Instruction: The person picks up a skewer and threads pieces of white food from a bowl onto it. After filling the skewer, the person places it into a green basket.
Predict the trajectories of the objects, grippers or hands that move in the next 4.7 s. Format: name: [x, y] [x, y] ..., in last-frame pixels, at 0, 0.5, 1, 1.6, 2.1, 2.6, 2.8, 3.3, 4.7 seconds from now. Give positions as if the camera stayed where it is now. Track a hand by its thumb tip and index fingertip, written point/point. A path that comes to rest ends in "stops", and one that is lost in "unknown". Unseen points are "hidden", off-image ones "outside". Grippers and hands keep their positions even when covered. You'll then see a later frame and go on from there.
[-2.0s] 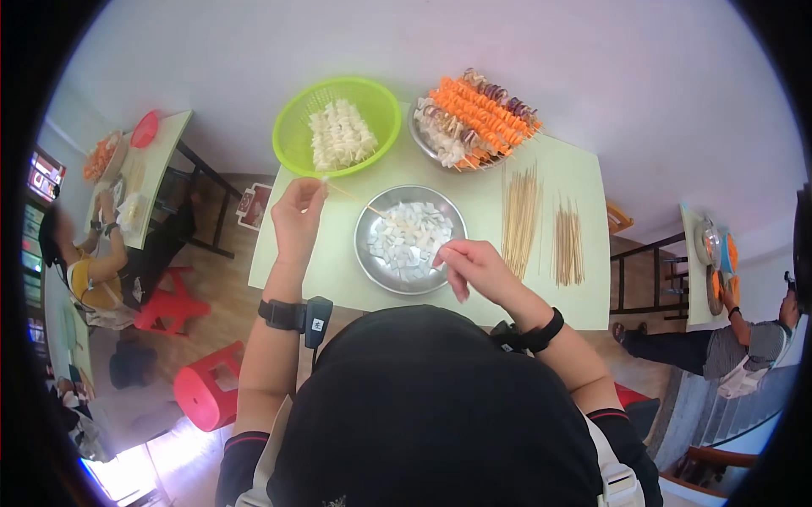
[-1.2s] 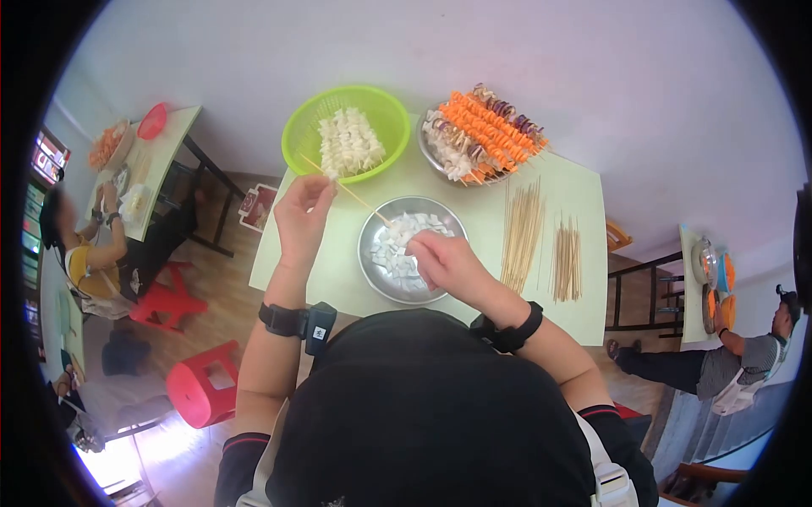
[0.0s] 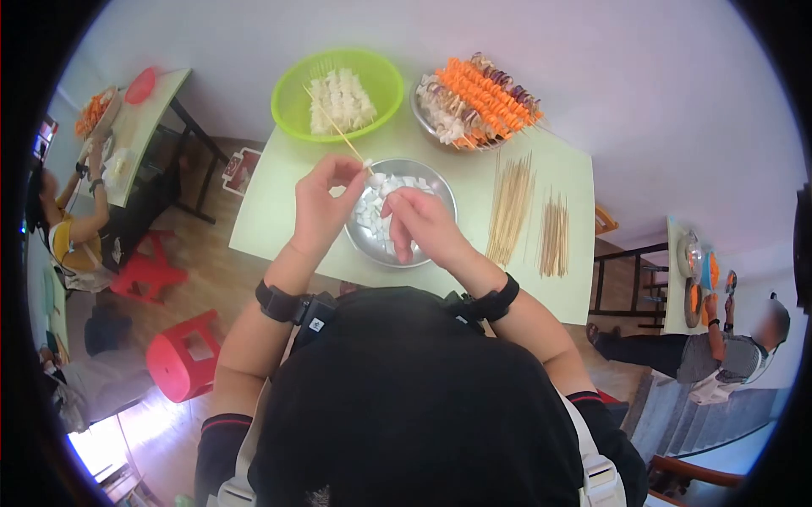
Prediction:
bamboo skewer: [373, 177] [464, 217] [472, 237] [446, 232] [441, 228] [438, 229] [437, 228] [426, 225] [401, 205]
white food piece: [368, 165] [466, 219] [474, 240] [448, 233] [445, 230] [444, 232] [443, 232] [431, 230] hidden
white food piece: hidden hidden hidden [377, 187] [373, 182] [370, 181] [368, 179] [360, 176] [336, 154]
left hand: [363, 176]/[357, 166] [369, 226]/[372, 218] [383, 214]/[383, 208] [376, 197]/[373, 190] [369, 187]/[366, 180] [367, 186]/[363, 180] [364, 186]/[361, 180] [357, 183]/[354, 176] [332, 162]/[328, 154]
right hand: [394, 200]/[387, 217] [490, 243]/[482, 258] [496, 259]/[490, 275] [477, 250]/[476, 267] [472, 247]/[473, 265] [472, 250]/[471, 268] [470, 251]/[469, 269] [460, 248]/[457, 259] [434, 225]/[428, 234]

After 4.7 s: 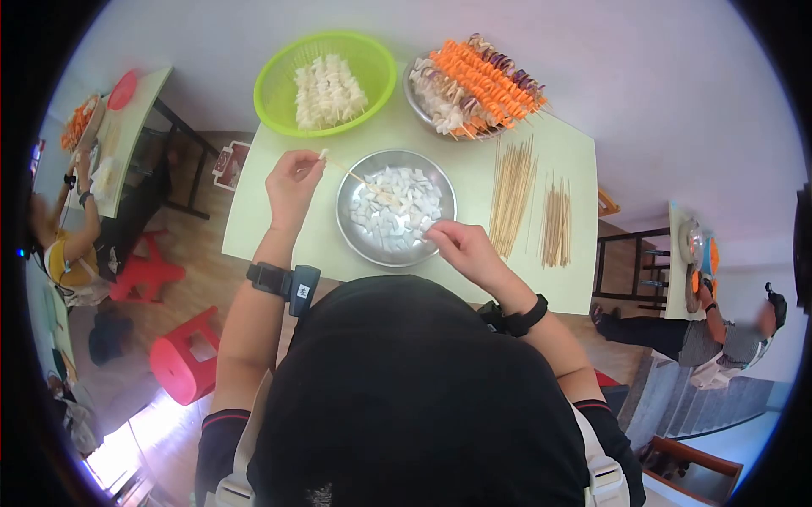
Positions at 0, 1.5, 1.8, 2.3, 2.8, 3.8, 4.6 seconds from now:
bamboo skewer: [397, 209] [373, 195] [361, 182] [347, 177] [332, 181] [343, 167] [445, 211]
white food piece: hidden [368, 188] [358, 178] [343, 171] [328, 175] [341, 163] [446, 212]
white food piece: [324, 155] [325, 156] [309, 150] [318, 147] [301, 152] [330, 150] [441, 205]
left hand: [321, 164]/[315, 155] [323, 167]/[317, 158] [309, 163]/[303, 155] [315, 161]/[309, 150] [300, 166]/[293, 155] [325, 167]/[320, 152] [371, 207]/[376, 198]
right hand: [433, 231]/[427, 239] [396, 218]/[394, 230] [386, 206]/[384, 220] [368, 201]/[366, 225] [356, 204]/[355, 230] [369, 197]/[365, 221] [472, 242]/[464, 253]

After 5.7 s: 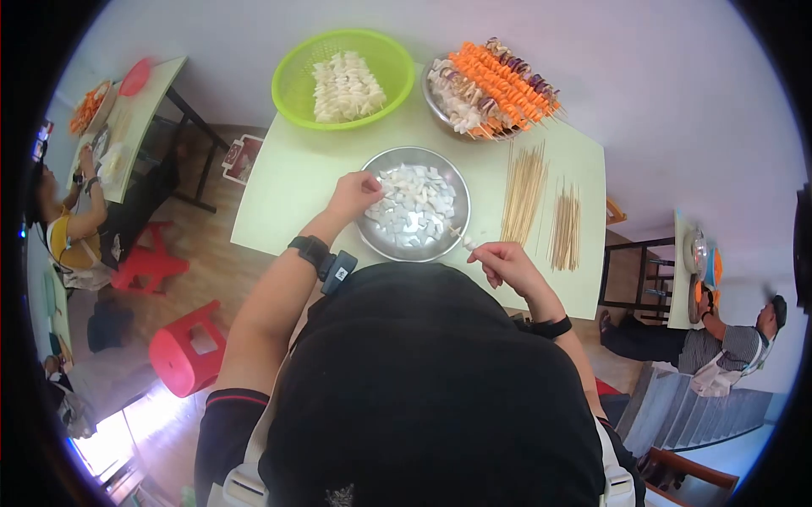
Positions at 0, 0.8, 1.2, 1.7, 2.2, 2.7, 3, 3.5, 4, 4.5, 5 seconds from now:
bamboo skewer: [449, 228] [443, 230] [434, 226] [436, 225] [426, 217] [416, 204] [415, 207] [410, 186] [397, 172] [388, 157] [431, 160]
white food piece: hidden hidden hidden hidden hidden hidden hidden hidden [386, 161] [374, 144] [422, 150]
white food piece: [383, 189] [376, 180] [366, 176] [364, 172] [357, 161] [348, 150] [345, 142] [330, 131] [341, 133] [365, 136] [416, 143]
left hand: [379, 192]/[375, 190] [373, 188]/[370, 184] [364, 182]/[362, 179] [362, 179]/[360, 176] [355, 167]/[350, 165] [346, 158]/[341, 156] [343, 149]/[337, 146] [330, 141]/[324, 136] [342, 144]/[335, 139] [363, 146]/[356, 138] [366, 167]/[361, 160]
right hand: [477, 251]/[473, 264] [473, 253]/[472, 269] [466, 249]/[465, 264] [466, 248]/[465, 264] [459, 239]/[457, 260] [454, 227]/[443, 246] [450, 229]/[440, 247] [446, 210]/[440, 227] [426, 192]/[421, 214] [410, 181]/[406, 202] [456, 187]/[447, 204]

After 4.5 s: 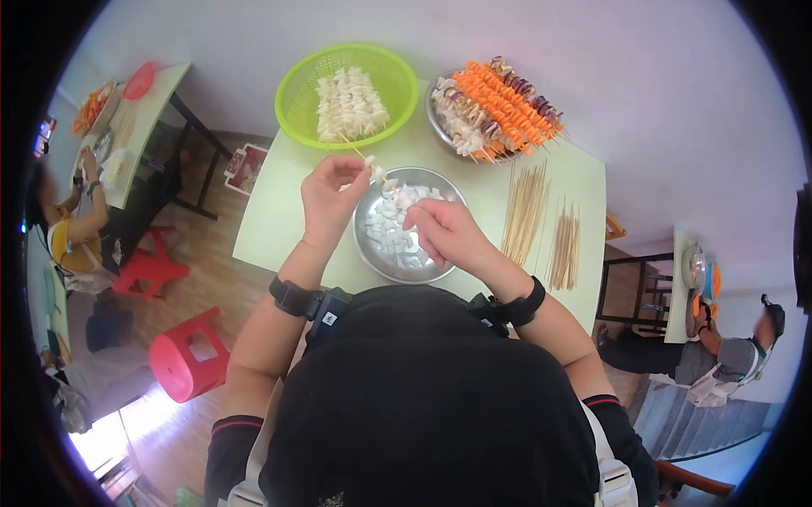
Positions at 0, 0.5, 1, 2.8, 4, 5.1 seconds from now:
bamboo skewer: [392, 188] [434, 189] [482, 234] [456, 251] [449, 238] [443, 229]
white food piece: [378, 174] [426, 179] hidden hidden hidden hidden
white food piece: [369, 162] [420, 171] hidden hidden hidden hidden
white food piece: hidden hidden hidden [384, 196] [381, 179] [378, 159]
left hand: [367, 173]/[360, 164] [369, 192]/[365, 184] [388, 209]/[391, 198] [381, 203]/[378, 198] [377, 188]/[372, 183] [371, 171]/[367, 163]
right hand: [413, 212]/[409, 233] [458, 217]/[448, 233] [507, 265]/[497, 280] [486, 272]/[486, 291] [484, 264]/[474, 279] [475, 261]/[470, 268]

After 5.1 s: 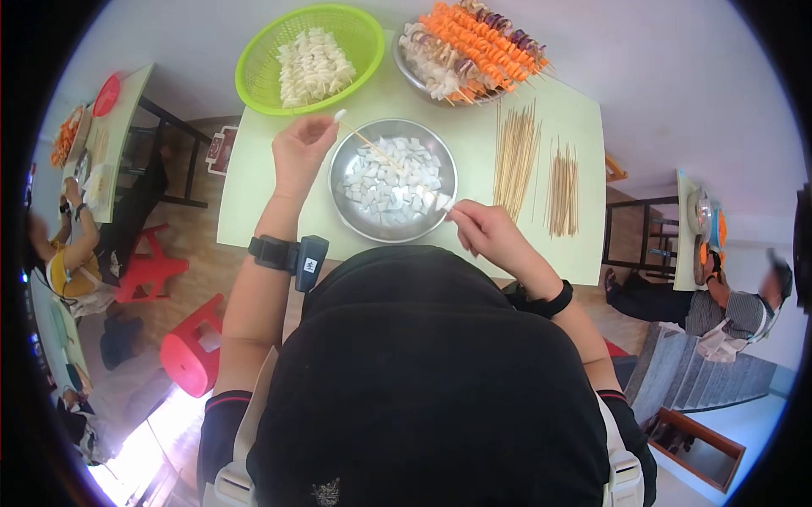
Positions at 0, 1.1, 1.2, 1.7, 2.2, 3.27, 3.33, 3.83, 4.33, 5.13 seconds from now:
bamboo skewer: [417, 181] [400, 174] [399, 171] [390, 169] [432, 157] [454, 191] [452, 191] [428, 201] stops
white food piece: [340, 115] [348, 127] [344, 127] [379, 130] [417, 136] hidden hidden hidden hidden hidden
right hand: [456, 213]/[453, 221] [430, 201]/[423, 219] [429, 199]/[421, 217] [420, 194]/[413, 215] [460, 192]/[450, 207] [482, 225]/[473, 239] [479, 225]/[471, 240] [459, 229]/[458, 248] [456, 228]/[455, 247] [456, 227]/[449, 244]

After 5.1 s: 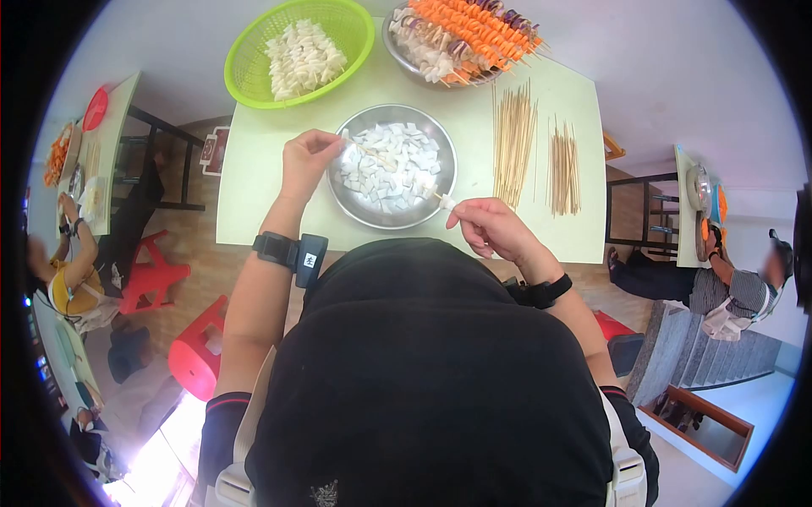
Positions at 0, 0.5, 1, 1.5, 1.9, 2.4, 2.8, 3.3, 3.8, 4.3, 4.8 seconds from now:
bamboo skewer: [422, 184] [409, 189] [410, 185] [413, 182] [408, 179] [408, 176] [413, 174] [451, 158] [455, 170] [445, 174] [426, 191]
white food piece: [344, 134] [336, 132] [350, 131] [354, 132] [364, 139] [373, 138] [375, 144] hidden hidden hidden hidden
left hand: [342, 144]/[338, 141] [333, 139]/[330, 137] [345, 142]/[341, 138] [351, 143]/[348, 140] [362, 148]/[356, 146] [370, 149]/[367, 146] [369, 155]/[366, 149] [360, 175]/[363, 164] [365, 172]/[367, 168] [363, 174]/[366, 168] [347, 146]/[345, 136]
right hand: [460, 210]/[453, 227] [446, 211]/[443, 221] [439, 210]/[435, 225] [442, 209]/[436, 229] [438, 202]/[434, 220] [437, 201]/[432, 220] [445, 197]/[438, 215] [480, 194]/[474, 210] [482, 200]/[475, 219] [474, 202]/[468, 220] [459, 217]/[459, 237]

